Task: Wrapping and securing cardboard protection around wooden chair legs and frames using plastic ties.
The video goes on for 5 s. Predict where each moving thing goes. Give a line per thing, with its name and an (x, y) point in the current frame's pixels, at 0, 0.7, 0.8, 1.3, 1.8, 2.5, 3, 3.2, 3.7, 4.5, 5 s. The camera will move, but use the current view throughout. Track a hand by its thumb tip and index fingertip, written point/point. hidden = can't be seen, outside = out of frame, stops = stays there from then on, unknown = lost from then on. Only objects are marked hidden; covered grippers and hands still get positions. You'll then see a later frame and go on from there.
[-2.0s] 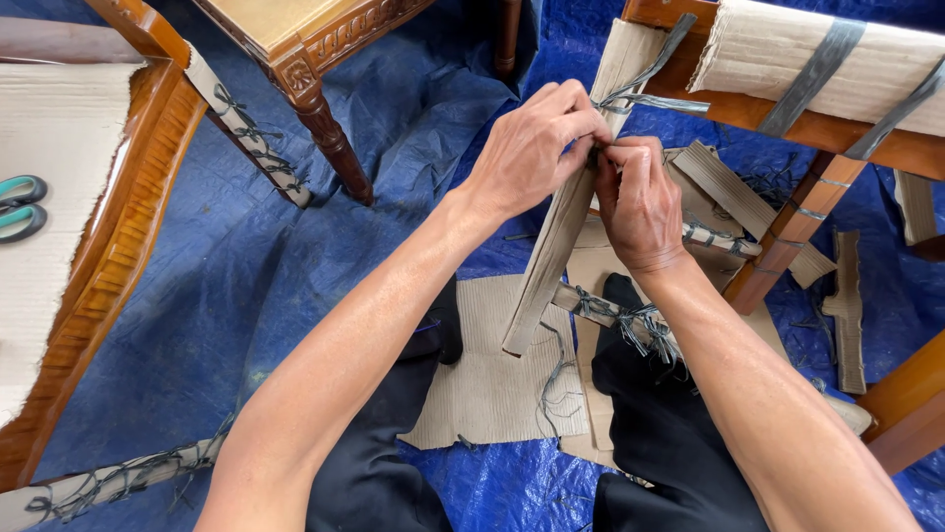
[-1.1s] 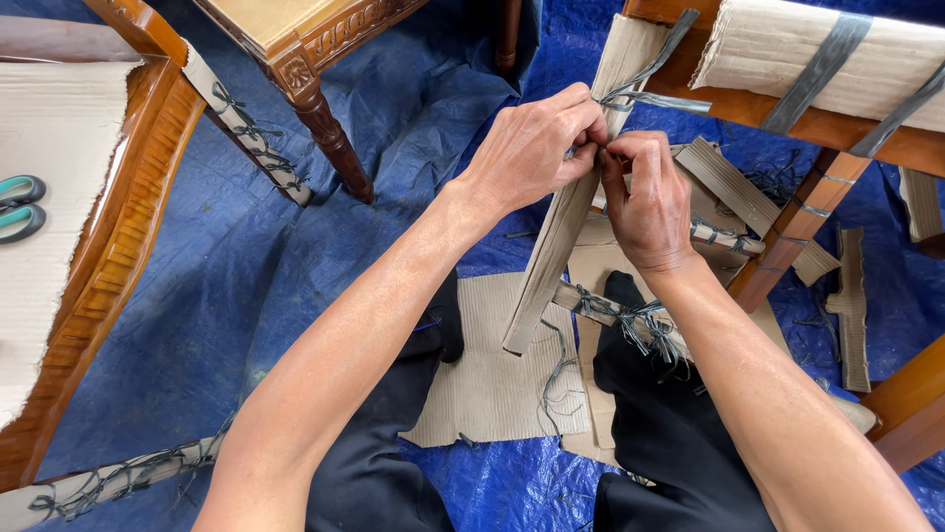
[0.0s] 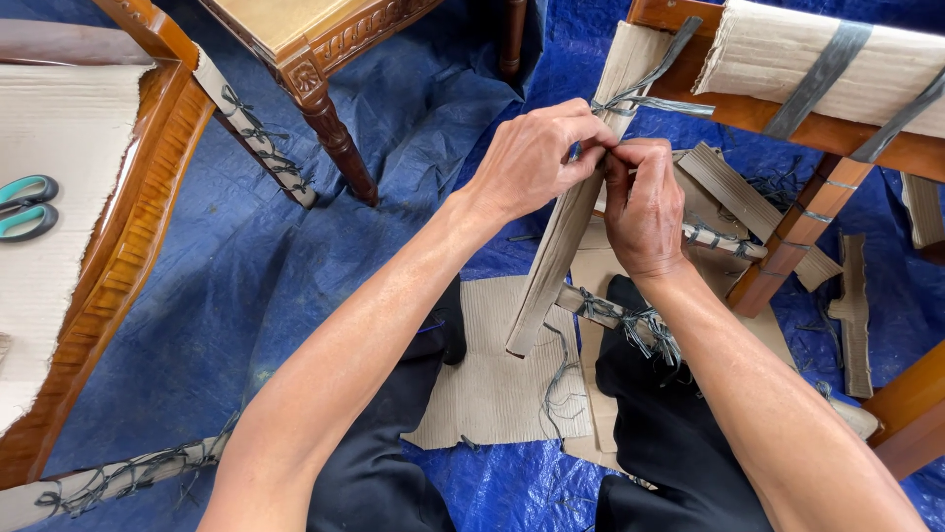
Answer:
grey plastic tie: (558, 374) (558, 374) (558, 374) (558, 374) (558, 374) (558, 374) (534, 396) (661, 412) (631, 205) (616, 198) (613, 193)
left hand: (596, 149)/(606, 141) (589, 142)/(591, 136) (587, 142)/(591, 134) (587, 154)/(586, 143) (527, 218)/(522, 216) (467, 246)/(463, 235) (463, 239)/(463, 229) (479, 230)/(478, 218) (549, 179)/(567, 126) (525, 169)/(522, 177) (498, 147)/(515, 157)
right hand: (610, 159)/(624, 155) (611, 162)/(626, 162) (610, 165)/(625, 163) (630, 177)/(646, 165) (677, 259)/(682, 257) (573, 348)/(594, 345) (530, 397)/(545, 400) (607, 384)/(619, 409) (602, 193)/(590, 190) (645, 195)/(636, 219) (633, 212)/(628, 216)

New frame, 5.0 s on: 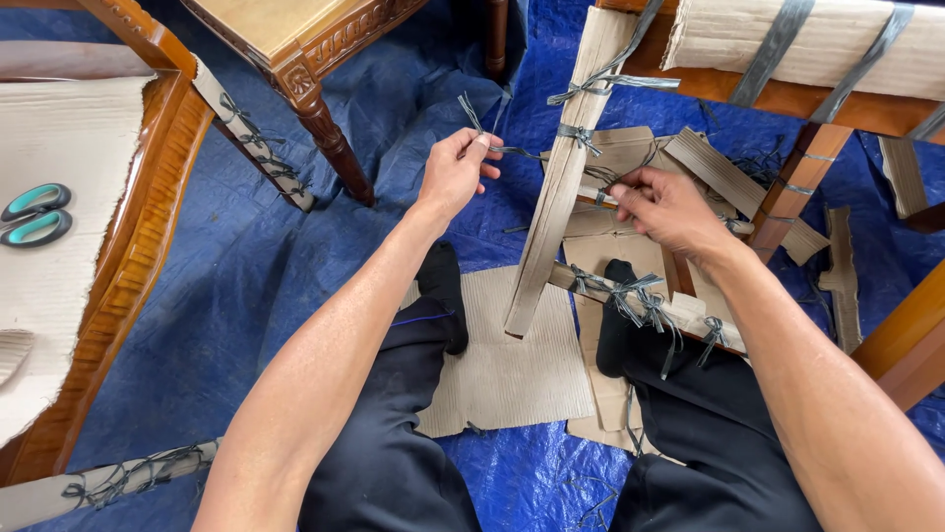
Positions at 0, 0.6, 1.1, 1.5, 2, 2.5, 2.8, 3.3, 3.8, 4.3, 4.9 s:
grey plastic tie: (594, 171) (613, 186) (614, 176) (610, 183) (592, 168) (632, 155) (668, 167) (636, 180) (636, 161) (730, 160) (636, 192)
left hand: (485, 137)/(501, 146) (485, 165)/(491, 156) (559, 161)/(551, 161) (606, 209)/(601, 184) (553, 150)/(563, 157) (445, 139)/(451, 140) (466, 136)/(468, 137) (624, 198)/(612, 151) (556, 172)/(546, 197) (446, 154)/(447, 175) (510, 175)/(513, 153)
right hand: (614, 190)/(611, 196) (648, 180)/(639, 187) (664, 160)/(650, 174) (640, 165)/(620, 175) (632, 169)/(622, 205) (682, 159)/(677, 185) (698, 168)/(692, 191) (674, 174)/(668, 204) (715, 146)/(723, 167) (772, 161)/(775, 177) (644, 192)/(632, 193)

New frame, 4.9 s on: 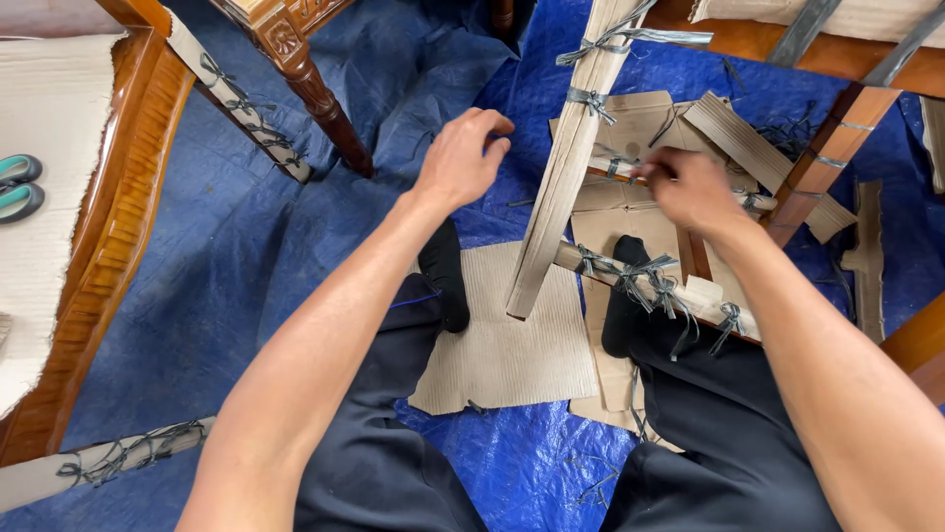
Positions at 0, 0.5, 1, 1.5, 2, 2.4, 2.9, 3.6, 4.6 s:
grey plastic tie: (642, 170) (598, 148) (593, 159) (573, 163) (555, 171) (570, 177) (559, 162) (559, 170) (569, 155)
left hand: (507, 150)/(510, 126) (541, 151)/(555, 137) (508, 144)/(506, 150) (508, 163)/(505, 163) (547, 200)/(535, 199) (563, 187)/(552, 185) (551, 183)/(557, 151) (535, 143)/(542, 135) (566, 139)/(567, 161)
right hand: (651, 169)/(638, 170) (593, 150)/(580, 140) (620, 179)/(618, 184) (583, 170)/(590, 159) (557, 166)/(567, 161) (566, 188)/(554, 175) (561, 165)/(558, 172) (574, 164)/(564, 173) (570, 164)/(584, 157)

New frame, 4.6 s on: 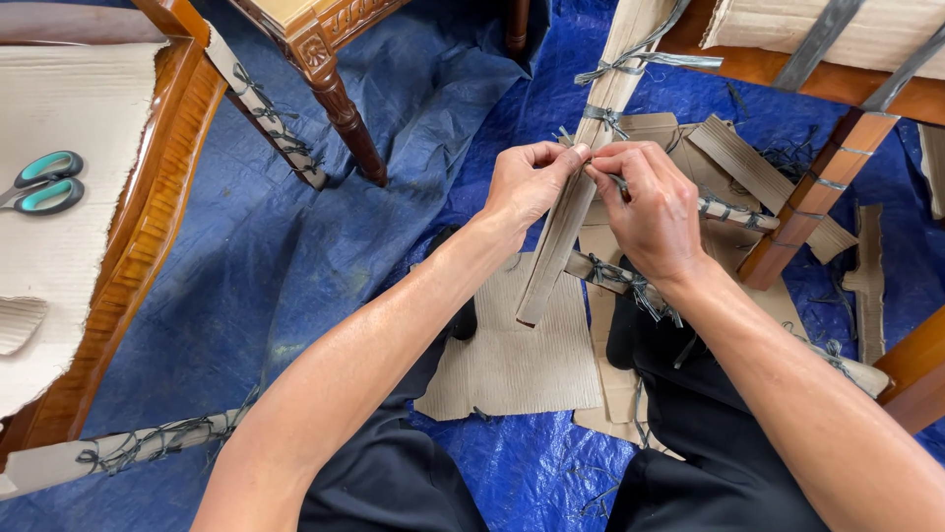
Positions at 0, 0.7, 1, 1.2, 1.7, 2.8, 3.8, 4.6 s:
left hand: (586, 148)/(585, 170) (553, 127)/(557, 142) (589, 169)/(593, 149) (587, 174)/(585, 166) (587, 171)/(579, 170) (584, 167)/(575, 163) (574, 175)/(575, 163) (583, 154)/(581, 157)
right hand: (590, 172)/(604, 165) (623, 190)/(628, 189) (612, 160)/(624, 160) (604, 154)/(611, 151) (585, 188)/(586, 170) (582, 174)/(580, 166) (586, 173)/(583, 163) (597, 168)/(598, 161)

